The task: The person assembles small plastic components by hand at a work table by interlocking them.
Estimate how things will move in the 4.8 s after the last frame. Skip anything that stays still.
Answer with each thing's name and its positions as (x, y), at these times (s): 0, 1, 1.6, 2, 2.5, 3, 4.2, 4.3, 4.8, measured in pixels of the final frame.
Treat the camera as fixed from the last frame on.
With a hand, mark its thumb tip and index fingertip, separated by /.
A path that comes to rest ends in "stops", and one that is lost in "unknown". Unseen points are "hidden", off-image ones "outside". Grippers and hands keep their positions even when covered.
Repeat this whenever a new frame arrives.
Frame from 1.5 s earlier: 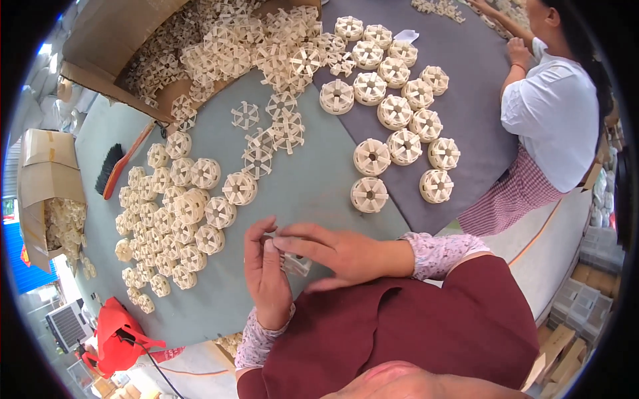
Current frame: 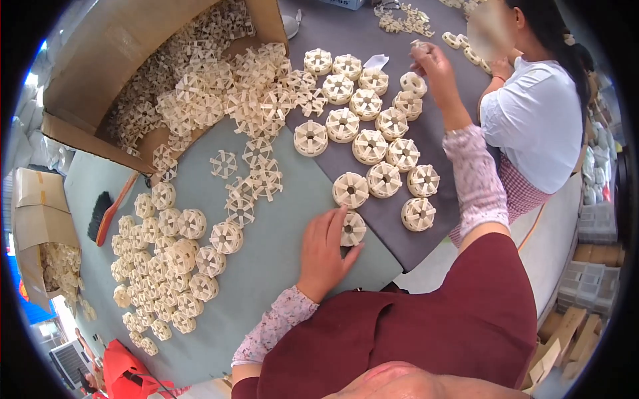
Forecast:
stack of cream plastic wheels: (349, 228) (394, 182) (317, 248) (262, 392) outside hidden hidden hidden hidden
stack of cream plastic wheels: (418, 213) (430, 176) (403, 149) (306, 322) (254, 393) (301, 390) hidden hidden hidden
stack of cream plastic wheels: hidden hidden hidden hidden hidden (183, 325) (175, 311) (170, 310) (225, 359)
stack of cream plastic wheels: hidden hidden hidden hidden hidden hidden (166, 276) (166, 277) (196, 308)
left hand: (360, 245)/(342, 207) (391, 194)/(380, 152) (347, 258)/(301, 205) (273, 391)/(262, 383) outside outside/(298, 389) (186, 305)/(161, 307) (183, 304)/(158, 307) (245, 358)/(211, 347)
right hand: (414, 59)/(416, 54) (421, 185)/(439, 153) (392, 161)/(414, 119) (332, 343)/(289, 266) (280, 387)/(237, 373) (272, 396)/outside (177, 285)/(148, 265) (176, 283)/(147, 266) (211, 321)/(177, 291)

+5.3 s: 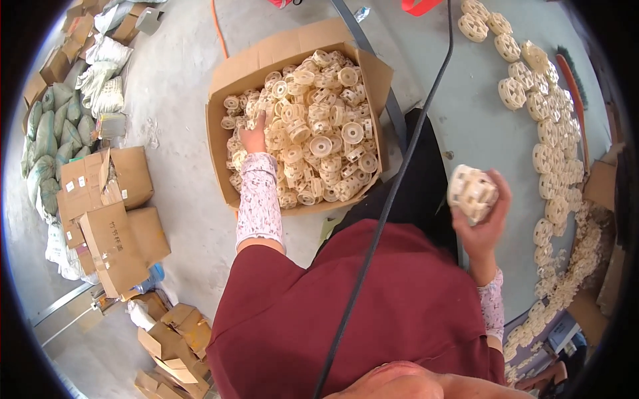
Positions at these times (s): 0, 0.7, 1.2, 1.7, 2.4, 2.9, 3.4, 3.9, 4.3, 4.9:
stack of cream plastic wheels: (472, 194) (257, 129) hidden hidden hidden hidden hidden hidden hidden hidden
stack of cream plastic wheels: hidden hidden hidden (490, 142) (483, 103) (296, 120) hidden hidden hidden hidden
stack of cream plastic wheels: hidden hidden hidden (516, 194) (527, 145) (514, 154) (373, 180) (251, 129) hidden hidden
stack of cream plastic wheels: hidden hidden hidden hidden hidden hidden hidden (536, 134) (494, 158) (469, 173)
left hand: (262, 114)/(240, 122) (255, 123)/(253, 127) (438, 164)/(455, 152) (480, 173)/(485, 126) (483, 125)/(490, 85) (309, 123)/(286, 112) (362, 178)/(378, 163) (258, 123)/(249, 127) (337, 134)/(319, 114) (470, 195)/(486, 155)
right hand: (455, 207)/(491, 172) (514, 88)/(535, 73) (473, 37)/(482, 19) (509, 187)/(536, 170) (506, 149)/(541, 129) (492, 161)/(535, 137) (377, 189)/(364, 152) (536, 136)/(559, 128) (494, 159)/(516, 137) (526, 223)/(552, 211)

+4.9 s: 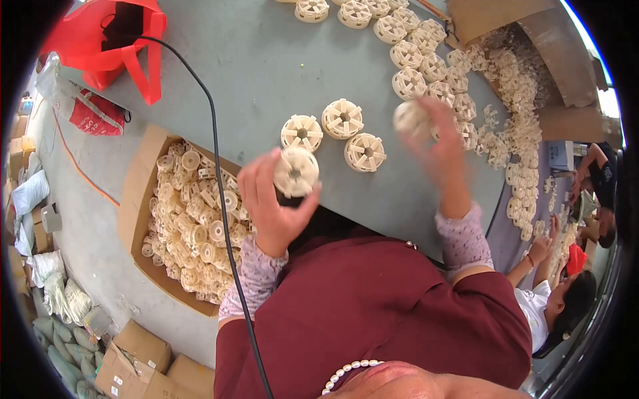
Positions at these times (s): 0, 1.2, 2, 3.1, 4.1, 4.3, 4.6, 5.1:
stack of cream plastic wheels: (296, 172) (177, 224) hidden hidden hidden hidden hidden hidden
stack of cream plastic wheels: (414, 120) (304, 188) (176, 289) hidden hidden hidden hidden hidden
stack of cream plastic wheels: hidden hidden hidden hidden (415, 163) (413, 171) (269, 223) (158, 257)
stack of cream plastic wheels: hidden hidden hidden hidden (440, 115) (422, 82) (430, 76) (313, 187)
left hand: (316, 185)/(283, 150) (183, 220)/(170, 223) (168, 275)/(173, 264) (218, 250)/(216, 250) (411, 182)/(422, 143) (407, 187)/(420, 147) (286, 239)/(255, 195) (159, 253)/(154, 271)
right hand: (402, 135)/(415, 97) (313, 221)/(299, 145) (299, 211)/(282, 200) (425, 106)/(436, 82) (425, 121)/(443, 94) (412, 87)/(434, 68) (422, 84)/(429, 69) (321, 220)/(302, 146)

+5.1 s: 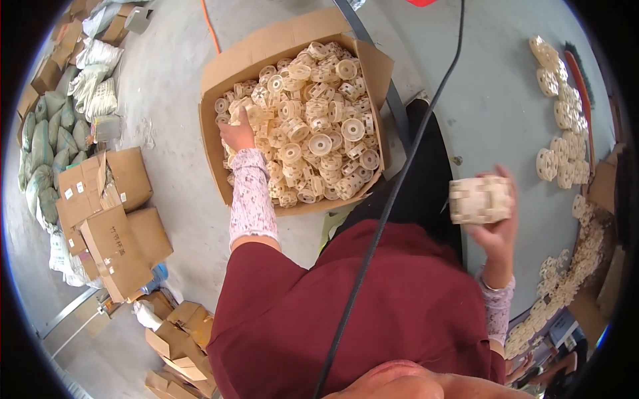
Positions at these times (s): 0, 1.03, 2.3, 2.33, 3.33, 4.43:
stack of cream plastic wheels: (480, 199) (248, 127) hidden hidden hidden hidden
stack of cream plastic wheels: hidden hidden (541, 181) (531, 190) (242, 112) hidden
stack of cream plastic wheels: hidden hidden (576, 164) (576, 168) (564, 147) (547, 95)
left hand: (245, 109)/(222, 119) (250, 130)/(231, 130) (537, 193)/(556, 169) (525, 202)/(546, 176) (252, 116)/(237, 113) (538, 69)/(547, 47)
right hand: (468, 227)/(494, 166) (566, 184)/(580, 179) (561, 154)/(584, 160) (562, 158)/(584, 165) (556, 144)/(575, 137) (529, 101)/(564, 94)

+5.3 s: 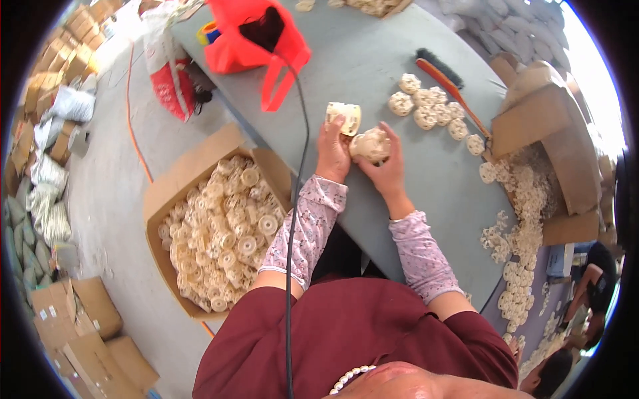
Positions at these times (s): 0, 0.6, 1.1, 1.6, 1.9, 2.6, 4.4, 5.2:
stack of cream plastic wheels: (370, 146) (300, 243) (263, 260) (187, 257) hidden hidden hidden hidden
stack of cream plastic wheels: (343, 118) (181, 234) hidden hidden hidden hidden hidden hidden
stack of cream plastic wheels: hidden hidden hidden hidden hidden hidden (403, 103) (414, 88)
stack of cream plastic wheels: (475, 145) hidden hidden hidden hidden hidden (472, 137) (458, 111)
left hand: (343, 118)/(342, 111) (186, 231)/(179, 238) (258, 260)/(269, 248) (180, 252)/(177, 255) (182, 260)/(174, 262) (266, 263)/(253, 252) (403, 120)/(409, 90) (410, 97)/(417, 79)
right hand: (359, 157)/(382, 124) (304, 257)/(296, 213) (277, 276)/(248, 248) (344, 228)/(337, 214) (352, 224)/(345, 218) (346, 224)/(340, 220) (467, 141)/(481, 128) (453, 119)/(466, 93)

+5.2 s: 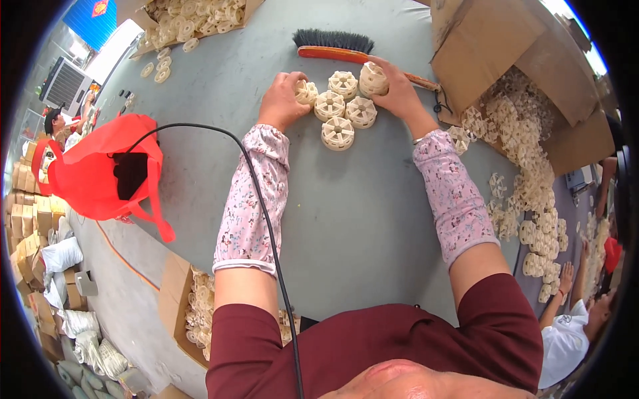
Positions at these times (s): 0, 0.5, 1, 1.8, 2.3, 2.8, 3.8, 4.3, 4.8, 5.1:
stack of cream plastic wheels: (305, 93) (274, 328) (198, 324) hidden hidden hidden hidden hidden hidden hidden
stack of cream plastic wheels: (373, 80) (348, 250) (284, 335) (202, 333) hidden hidden hidden hidden hidden hidden
stack of cream plastic wheels: (337, 133) (337, 133) (337, 133) (337, 133) (337, 133) (334, 142) (278, 338) (214, 336) hidden hidden
stack of cream plastic wheels: (360, 112) (360, 112) (360, 112) (360, 112) (339, 76) (448, 118) (315, 295) (268, 336) (231, 353) hidden
left hand: (307, 107)/(302, 81) (280, 353)/(275, 317) (203, 322)/(187, 328) (211, 331)/(193, 330) (279, 326)/(278, 323) (341, 154)/(332, 129) (268, 341)/(272, 314) (224, 335)/(216, 337) (238, 353)/(227, 345) (228, 308)/(224, 299)
right hand: (372, 96)/(368, 56) (354, 278)/(342, 208) (301, 353)/(267, 312) (365, 128)/(357, 100) (332, 92)/(334, 62) (427, 124)/(454, 101) (336, 302)/(307, 263) (274, 348)/(260, 320) (278, 359)/(247, 347) (364, 349)/(355, 340)

